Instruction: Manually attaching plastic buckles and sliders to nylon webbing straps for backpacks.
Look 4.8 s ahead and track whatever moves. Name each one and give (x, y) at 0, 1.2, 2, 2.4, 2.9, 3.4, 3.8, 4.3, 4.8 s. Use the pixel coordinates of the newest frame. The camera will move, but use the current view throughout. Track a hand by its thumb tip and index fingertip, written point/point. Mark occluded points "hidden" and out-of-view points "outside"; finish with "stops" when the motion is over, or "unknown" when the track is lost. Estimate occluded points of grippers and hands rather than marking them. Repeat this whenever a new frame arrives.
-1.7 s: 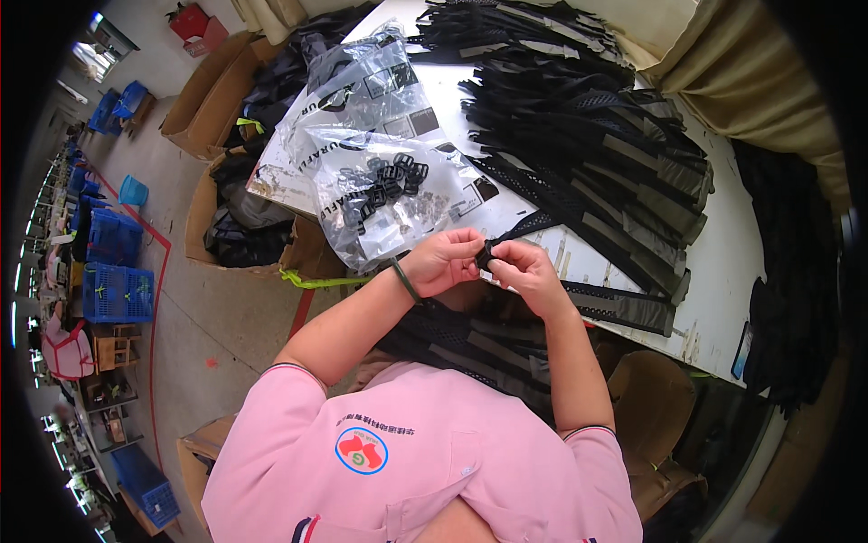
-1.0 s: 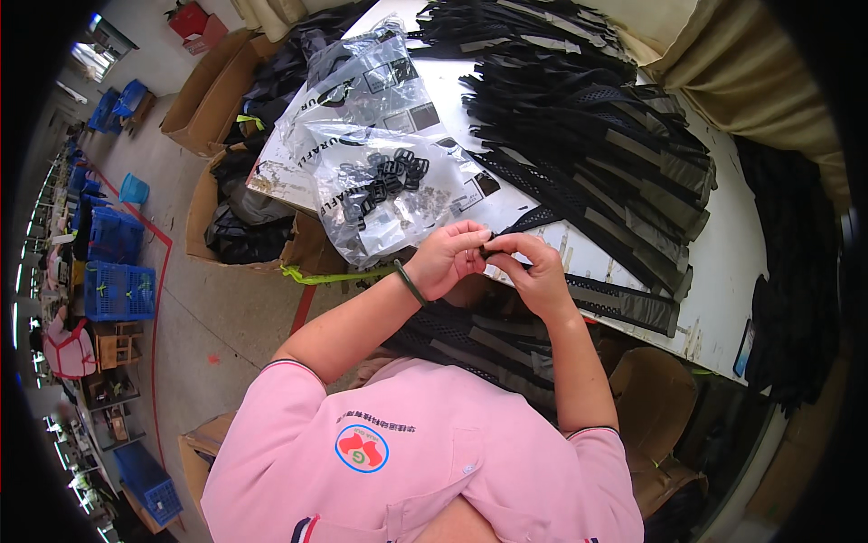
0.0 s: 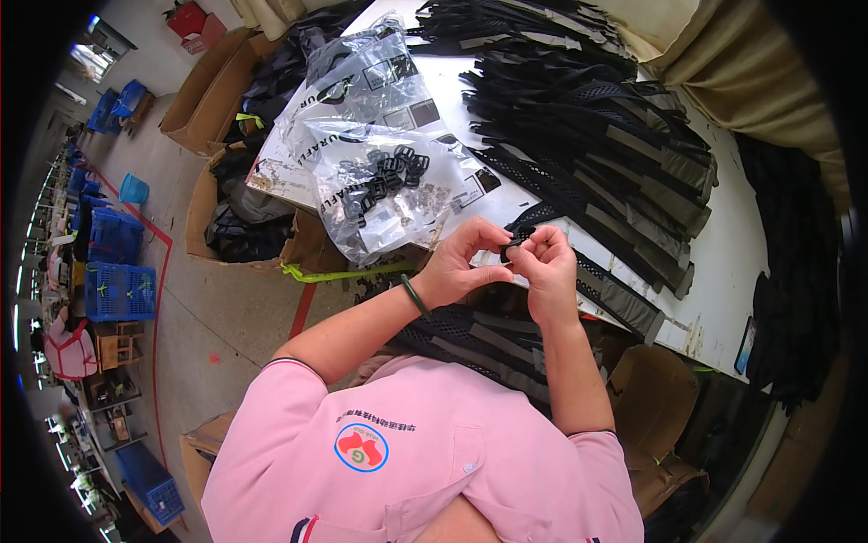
black and grey mesh strap: (591, 278) (484, 329) stops
black and grey mesh strap: hidden (594, 225) (572, 271) (569, 282) (572, 283) (581, 288) (584, 309) stops
black plastic slider buckle: hidden hidden hidden hidden (422, 166) (470, 220) (477, 231) (485, 233) (491, 232)
left hand: (505, 268)/(505, 247) (450, 271)/(457, 271) (482, 218)/(483, 214) (455, 207)/(444, 208) (431, 179)/(428, 170) (468, 221)/(469, 215) (471, 231)/(474, 220) (478, 245)/(480, 227) (480, 239)/(487, 229)
right hand: (512, 248)/(528, 240) (591, 233)/(596, 230) (572, 289)/(574, 281) (467, 239)/(463, 218) (470, 229)/(467, 217) (489, 234)/(485, 225) (486, 239)/(482, 248) (497, 233)/(490, 237) (503, 232)/(493, 238)

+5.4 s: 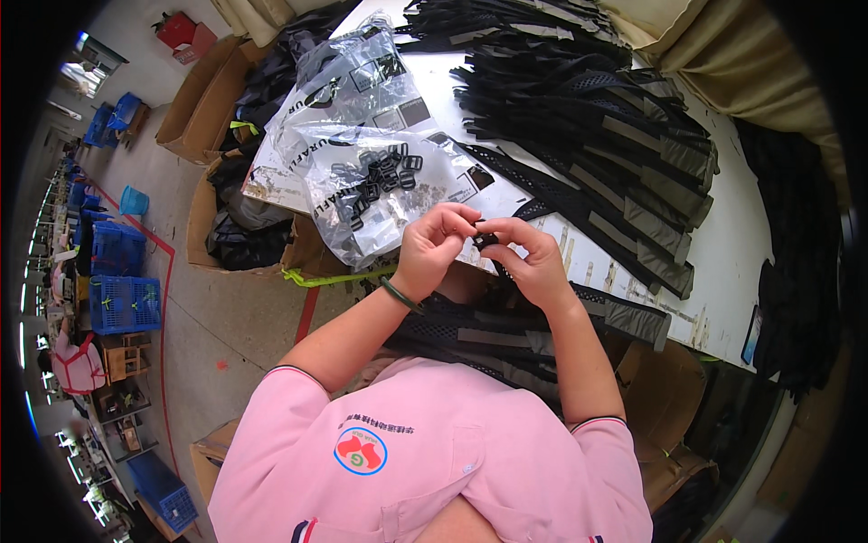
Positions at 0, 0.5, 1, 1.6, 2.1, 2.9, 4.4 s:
black and grey mesh strap: (586, 299) (575, 292) (574, 287) (584, 301) (489, 326) stops
black and grey mesh strap: hidden (578, 208) (578, 208) (578, 208) (588, 209) (576, 268) (587, 279)
black plastic slider buckle: (484, 240) (486, 247) (492, 246) (493, 254) (387, 297) hidden hidden
left hand: (470, 232)/(475, 228) (480, 225)/(476, 228) (485, 250)/(482, 240) (485, 265)/(491, 257) (400, 307)/(392, 297) (469, 229)/(463, 223) (463, 231)/(469, 232)
right hand: (490, 250)/(487, 239) (486, 257)/(487, 243) (495, 247)/(513, 238) (507, 241)/(500, 237) (575, 213)/(583, 206) (549, 275)/(557, 265) (493, 249)/(487, 253)

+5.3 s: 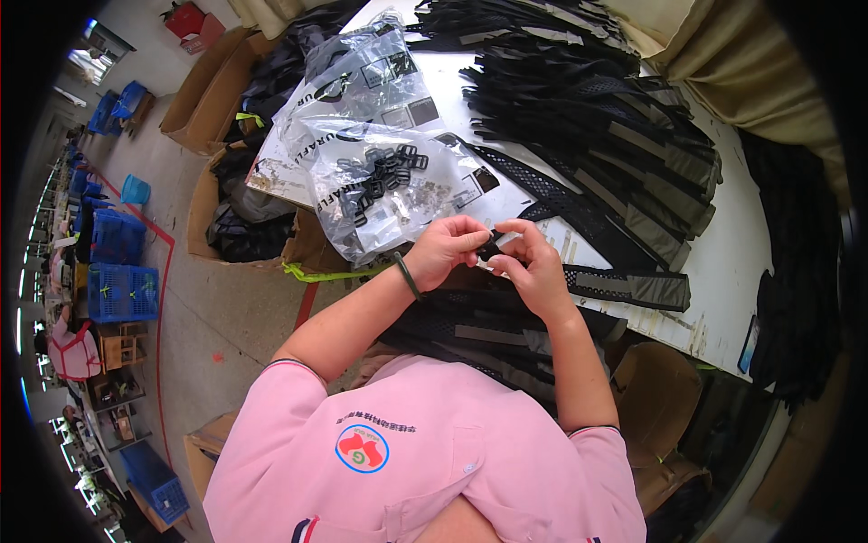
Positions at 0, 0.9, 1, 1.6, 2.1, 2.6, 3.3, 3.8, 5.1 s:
black and grey mesh strap: (589, 282) (586, 260) (588, 261) (594, 268) (537, 308) (493, 325) stops
black and grey mesh strap: (572, 206) (572, 206) (572, 206) (572, 206) (572, 206) (567, 208) (574, 282) (586, 294) (594, 313)
black plastic slider buckle: (487, 247) (501, 250) (505, 249) (507, 259) (436, 276) hidden hidden hidden hidden
left hand: (482, 233)/(487, 234) (499, 245)/(493, 240) (500, 250)/(496, 243) (499, 277)/(505, 267) (442, 283)/(435, 274) (437, 291)/(426, 284) (503, 241)/(502, 225) (475, 224)/(466, 223) (475, 248)/(476, 234)
right hand: (498, 261)/(496, 253) (500, 256)/(520, 248) (501, 256)/(521, 249) (522, 251)/(514, 250) (555, 301)/(563, 299) (586, 242)/(585, 223) (645, 317)/(630, 317) (489, 241)/(488, 227) (496, 247)/(492, 260)

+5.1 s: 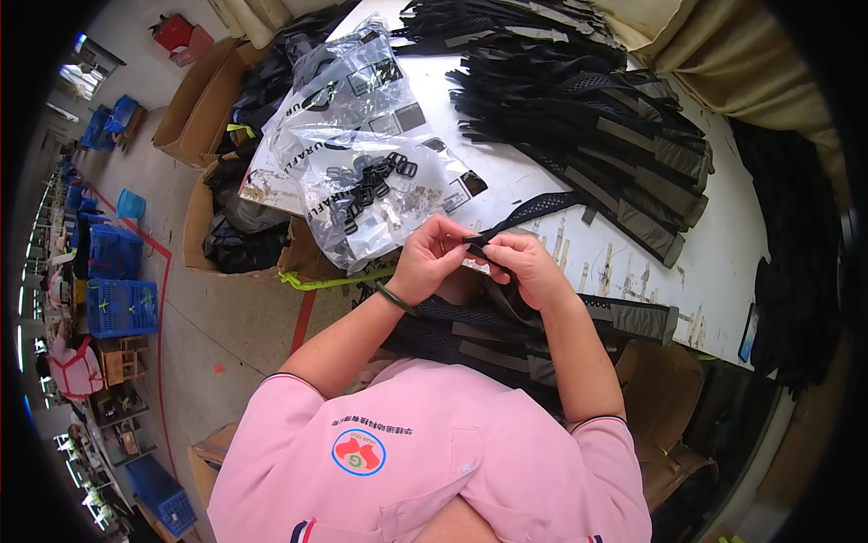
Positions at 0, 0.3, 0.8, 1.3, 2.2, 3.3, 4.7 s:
black and grey mesh strap: (586, 310) (585, 310) (587, 306) (583, 303) (577, 299) (573, 295) (503, 323)
black plastic slider buckle: (476, 247) (477, 246) (476, 257) (479, 248) (478, 244) (489, 252) (423, 284)
left hand: (467, 249)/(467, 236) (467, 254)/(469, 241) (466, 250)/(464, 238) (468, 260)/(471, 246) (467, 259)/(468, 248) (484, 246)/(477, 245) (426, 300)/(421, 288)
right hand: (488, 248)/(484, 261) (492, 247)/(485, 256) (489, 256)/(482, 265) (491, 253)/(481, 256) (488, 250)/(483, 245) (488, 266)/(504, 252) (553, 232)/(554, 228)

